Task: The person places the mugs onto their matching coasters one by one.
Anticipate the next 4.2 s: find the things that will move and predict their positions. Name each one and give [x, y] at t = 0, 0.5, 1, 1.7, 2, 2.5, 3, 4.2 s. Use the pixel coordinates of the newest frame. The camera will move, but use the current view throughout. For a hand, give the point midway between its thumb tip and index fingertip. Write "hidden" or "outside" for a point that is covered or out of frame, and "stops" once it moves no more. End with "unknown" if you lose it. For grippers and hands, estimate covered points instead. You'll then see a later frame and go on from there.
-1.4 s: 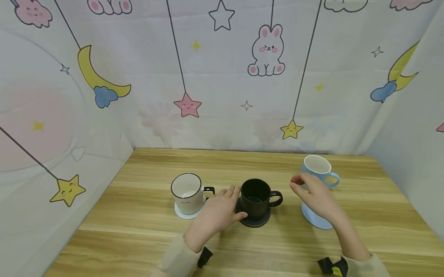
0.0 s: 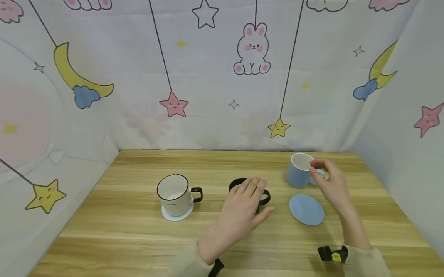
left hand: [266, 192] [277, 191] [287, 191] [296, 196] [296, 197] [296, 197] [294, 199] [291, 206]
right hand: [305, 166] [312, 164] [312, 166] [311, 166] [310, 167] [309, 170] [309, 172] [312, 172]

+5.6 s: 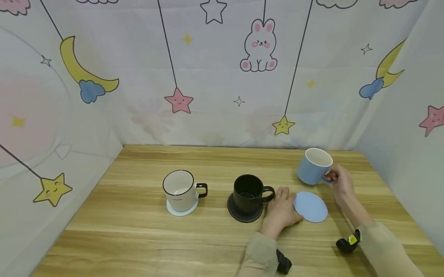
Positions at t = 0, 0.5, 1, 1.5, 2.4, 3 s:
light blue mug: [314, 166] [316, 169] [318, 174] [319, 182] [318, 193] [317, 197]
right hand: [328, 170] [331, 174] [334, 179] [336, 184] [336, 194] [335, 196]

